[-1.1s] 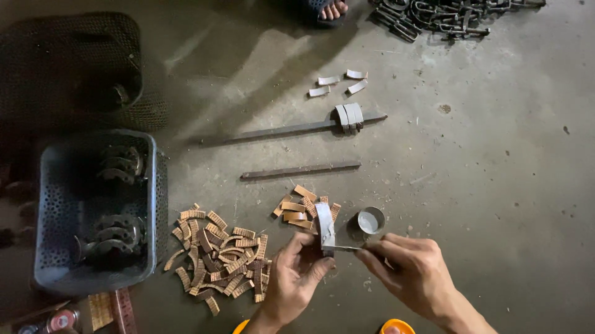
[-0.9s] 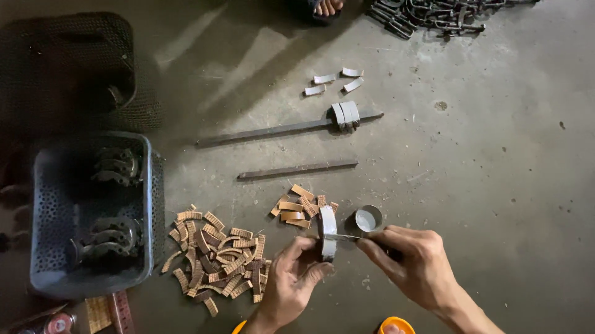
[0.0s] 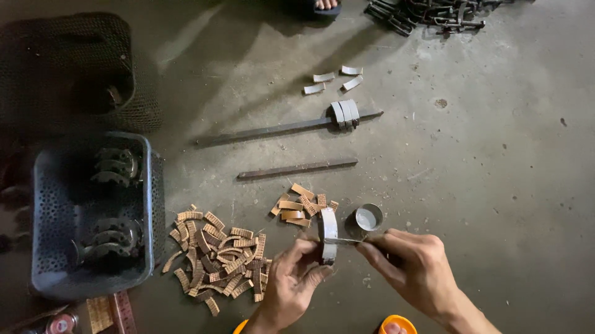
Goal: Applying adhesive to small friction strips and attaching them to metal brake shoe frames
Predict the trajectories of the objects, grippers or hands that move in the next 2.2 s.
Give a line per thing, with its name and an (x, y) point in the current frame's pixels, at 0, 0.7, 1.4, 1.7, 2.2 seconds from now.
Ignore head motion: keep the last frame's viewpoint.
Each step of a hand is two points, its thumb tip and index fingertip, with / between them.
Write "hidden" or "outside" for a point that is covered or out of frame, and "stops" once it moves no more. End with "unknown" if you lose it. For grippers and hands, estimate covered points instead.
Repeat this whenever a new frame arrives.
curved metal brake shoe coated with gray adhesive: (328, 236) (337, 255) (322, 231) (316, 228) (322, 236)
thin metal adhesive spatula: (353, 241) (361, 235) (338, 246) (344, 236) (345, 232)
left hand: (332, 270)/(325, 259) (329, 283)/(329, 268) (327, 264)/(321, 250) (321, 258)/(316, 248) (324, 266)/(317, 256)
right hand: (364, 252)/(364, 248) (372, 240)/(369, 247) (347, 258)/(346, 259) (353, 248)/(350, 247) (353, 241)/(352, 240)

